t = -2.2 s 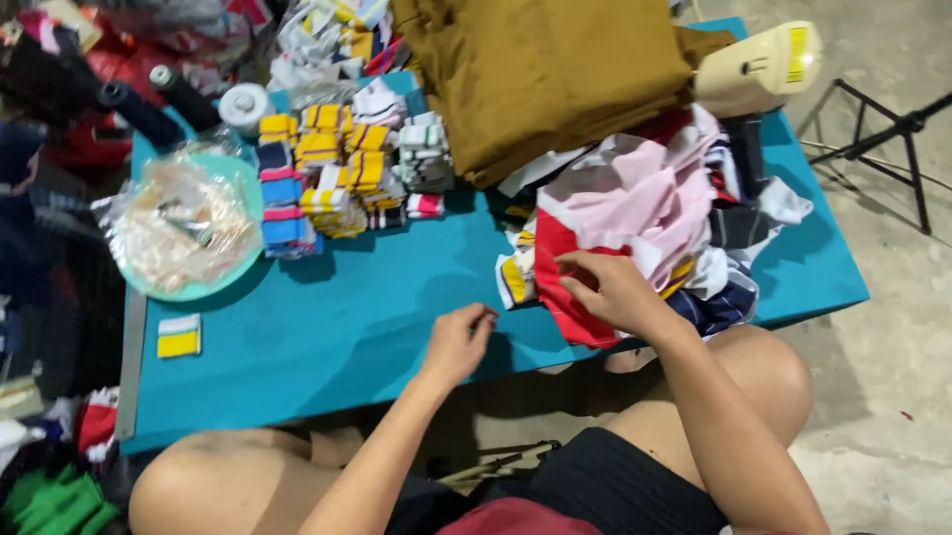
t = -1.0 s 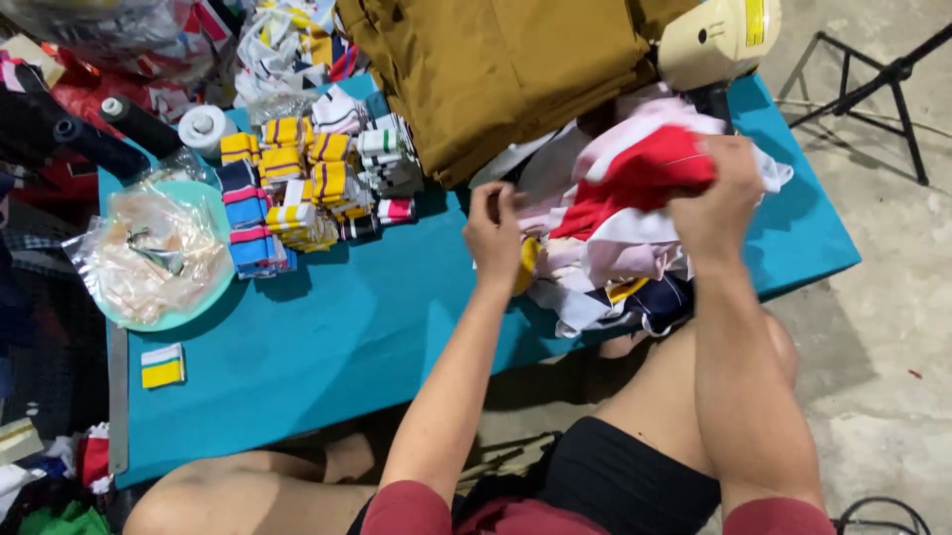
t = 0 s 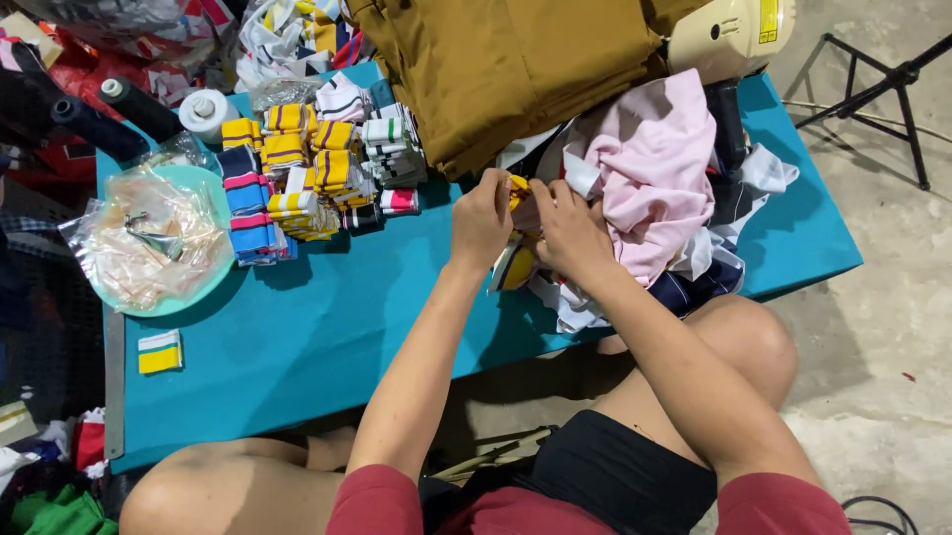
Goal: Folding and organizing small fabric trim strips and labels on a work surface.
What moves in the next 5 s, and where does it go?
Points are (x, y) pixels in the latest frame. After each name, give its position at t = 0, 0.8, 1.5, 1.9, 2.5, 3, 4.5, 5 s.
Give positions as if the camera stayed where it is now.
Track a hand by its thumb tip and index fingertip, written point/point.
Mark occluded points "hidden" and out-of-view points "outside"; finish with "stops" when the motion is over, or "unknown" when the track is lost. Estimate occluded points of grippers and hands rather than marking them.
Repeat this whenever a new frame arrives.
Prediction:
black and white trim strip: hidden hidden hidden hidden hidden hidden (352, 342) (453, 276)
red and white striped fabric: (580, 172) (580, 172) (580, 172) (477, 182) (587, 195) (591, 168) (566, 169) (566, 169)
rolled yellow striped trim: (516, 189) (553, 183) (518, 200) (495, 245) (495, 245) (495, 245) (512, 257) (502, 266)
left hand: (505, 181)/(509, 188) (510, 214)/(503, 198) (527, 192)/(526, 188) (473, 176)/(465, 161) (558, 253)/(567, 242) (495, 227)/(498, 227) (238, 399)/(262, 393) (439, 279)/(434, 261)
right hand: (547, 240)/(535, 182) (583, 211)/(582, 202) (570, 246)/(555, 207) (555, 256)/(546, 229) (661, 174)/(649, 149) (577, 222)/(615, 122) (521, 262)/(527, 241) (523, 277)/(517, 245)

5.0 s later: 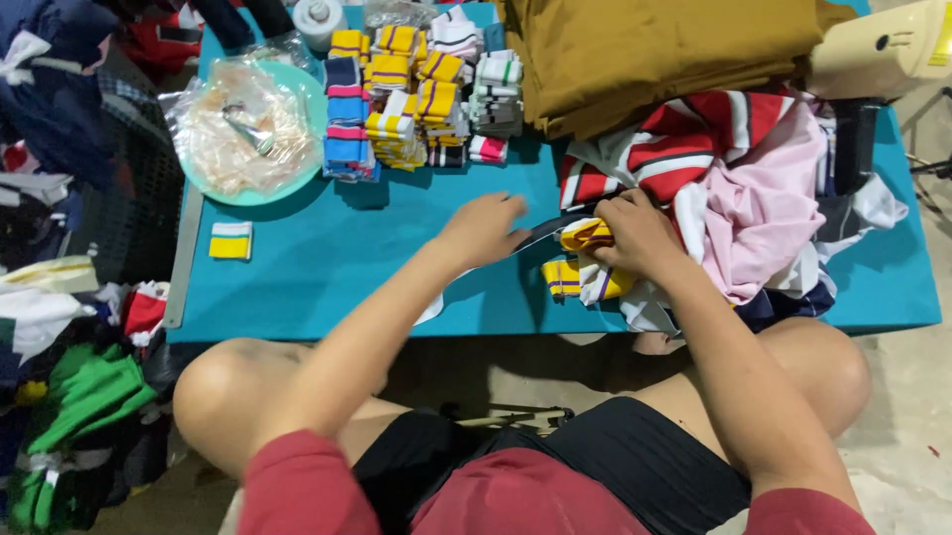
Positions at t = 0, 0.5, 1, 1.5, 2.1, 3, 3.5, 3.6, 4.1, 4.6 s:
black and white trim strip: (538, 232) (445, 274) (536, 240) (387, 265) (497, 278) (521, 272) (535, 275) (519, 266) (505, 257) (510, 274)
left hand: (526, 232)/(522, 214) (568, 229)/(577, 218) (531, 231)/(530, 236) (332, 256)/(327, 285) (488, 289)/(515, 257) (510, 262)/(514, 288) (527, 324)/(506, 325) (523, 310)/(498, 318) (502, 279)/(495, 228) (508, 290)/(506, 238)
right hand: (597, 253)/(600, 220) (597, 251)/(601, 216) (595, 250)/(597, 217) (593, 248)/(600, 209) (519, 309)/(514, 224) (585, 258)/(561, 239) (564, 243)/(544, 214) (549, 252)/(547, 198) (497, 291)/(506, 272) (504, 291)/(507, 306)

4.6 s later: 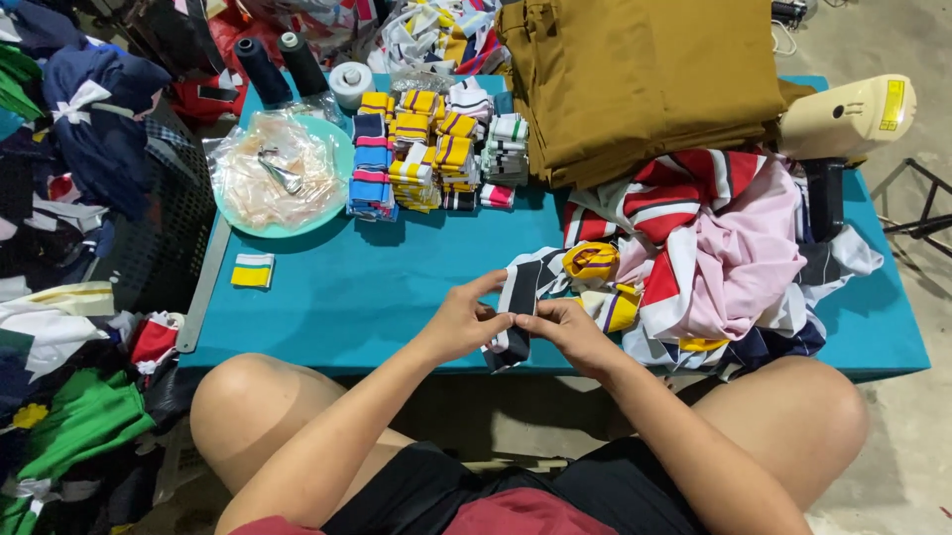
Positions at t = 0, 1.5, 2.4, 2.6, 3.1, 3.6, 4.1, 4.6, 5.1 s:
black and white trim strip: (518, 300) (476, 284) (482, 309) (503, 317) (514, 322) (513, 323) (513, 324) (515, 322) (503, 307)
left hand: (515, 315)/(513, 268) (417, 234)/(426, 229) (421, 281)/(422, 260) (497, 332)/(502, 304) (495, 317)/(504, 298) (502, 325)/(505, 312) (493, 325)/(502, 317) (496, 317)/(507, 310) (443, 283)/(458, 275)
right hand: (512, 315)/(515, 330) (522, 324)/(525, 328) (549, 336)/(543, 327) (547, 338)/(540, 332) (540, 337)/(532, 330) (540, 341)/(538, 326) (536, 339)/(529, 334) (527, 338)/(521, 321) (561, 330)/(550, 319)

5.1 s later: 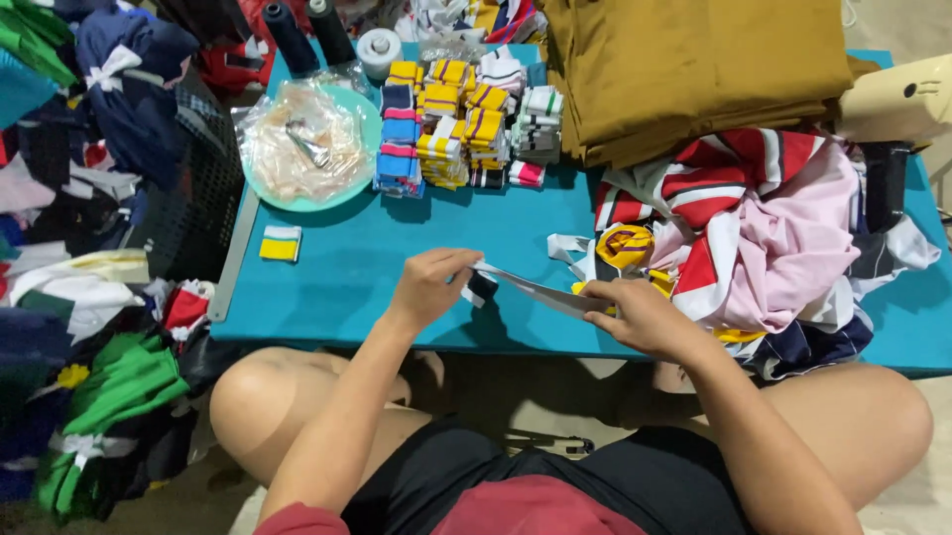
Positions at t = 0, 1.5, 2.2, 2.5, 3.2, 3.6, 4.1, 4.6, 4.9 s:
black and white trim strip: (528, 290) (513, 331) (521, 294) (530, 286) (520, 270) (517, 251) (532, 231) (555, 272) (541, 303)
left hand: (467, 263)/(482, 256) (519, 335)/(524, 325) (487, 288)/(485, 285) (489, 291)/(488, 287) (432, 229)/(425, 228) (396, 211)/(392, 226) (404, 214)/(398, 226) (431, 292)/(423, 287) (436, 243)/(443, 245)
right hand: (587, 315)/(576, 303) (514, 351)/(510, 308) (582, 318)/(567, 315) (599, 296)/(591, 294) (614, 316)/(607, 320) (664, 301)/(658, 300) (703, 264)/(699, 253) (744, 231)/(746, 229) (692, 245)/(691, 244)

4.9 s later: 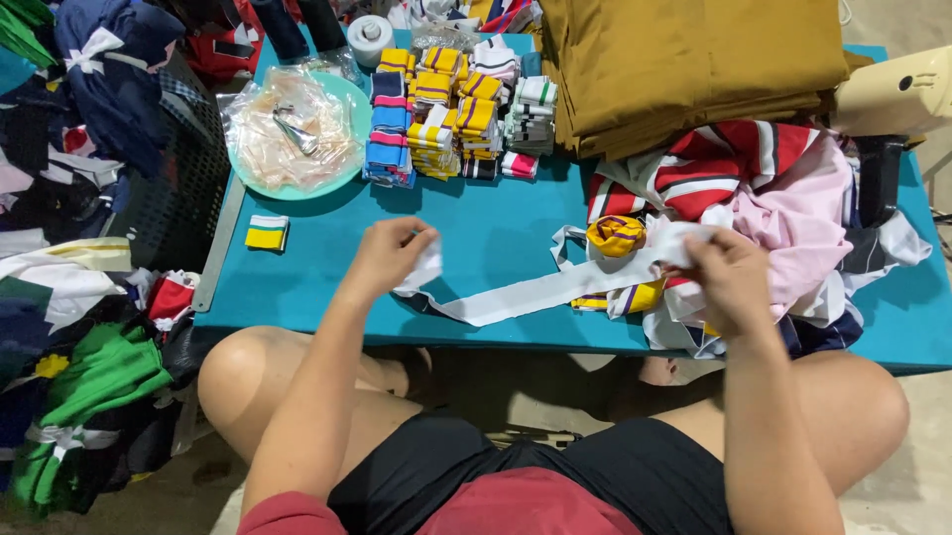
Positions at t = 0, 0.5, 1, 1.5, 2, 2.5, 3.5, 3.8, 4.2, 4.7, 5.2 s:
black and white trim strip: (535, 294) (510, 299) (520, 297) (523, 298) (512, 298) (525, 293) (542, 304) (554, 298) (563, 303) (542, 302) (535, 299)
left hand: (430, 231)/(437, 234) (500, 280)/(497, 279) (505, 281)/(500, 282) (512, 288)/(525, 278) (494, 268)/(504, 241) (513, 303)/(525, 248) (517, 302)/(509, 315) (500, 291)/(504, 295) (514, 316)/(529, 302) (528, 301)/(539, 302) (532, 303)/(535, 293)
right hand: (690, 237)/(688, 236) (524, 300)/(517, 299) (539, 285)/(535, 281) (540, 278)/(535, 283) (543, 286)/(535, 282) (529, 299)/(522, 280) (572, 306)/(561, 286) (632, 292)/(628, 283) (629, 311)/(630, 314) (567, 294)/(558, 295) (538, 298)/(530, 300)

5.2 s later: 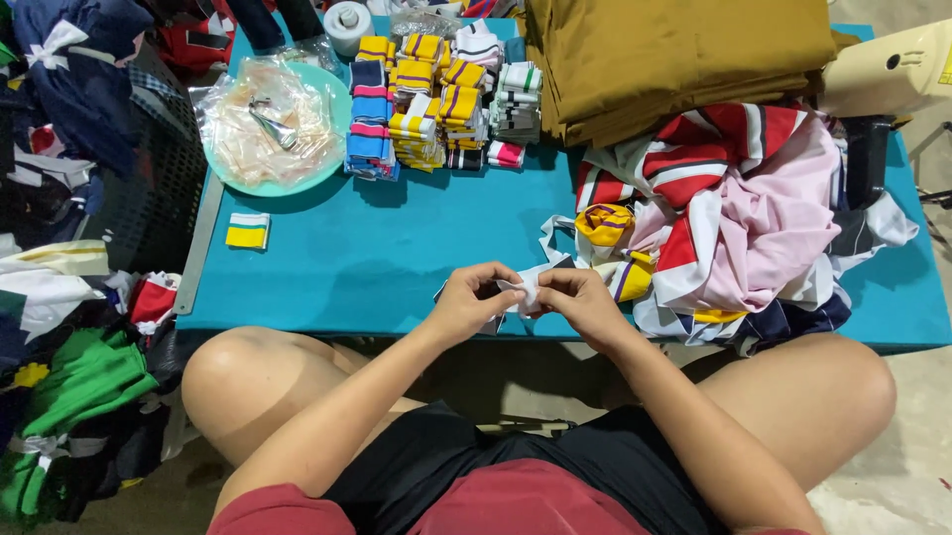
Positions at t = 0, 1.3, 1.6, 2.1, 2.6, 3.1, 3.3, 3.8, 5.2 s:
black and white trim strip: (525, 291) (568, 305) (617, 269) (665, 256) (598, 230) (556, 222) (555, 224) (545, 217) (494, 266)
left hand: (522, 296)/(525, 285) (519, 325)/(492, 334) (503, 304)/(509, 307) (470, 297)/(468, 308) (403, 234)/(393, 248) (392, 213)/(371, 202) (392, 219)/(384, 196) (373, 199)/(367, 201) (387, 238)/(379, 217)
right hand: (528, 290)/(520, 292) (669, 256)/(662, 265) (770, 225)/(757, 226) (867, 216)/(866, 223) (807, 214)/(809, 228) (745, 219)/(739, 225) (738, 223)/(735, 226) (728, 229)/(724, 227) (603, 258)/(605, 253)

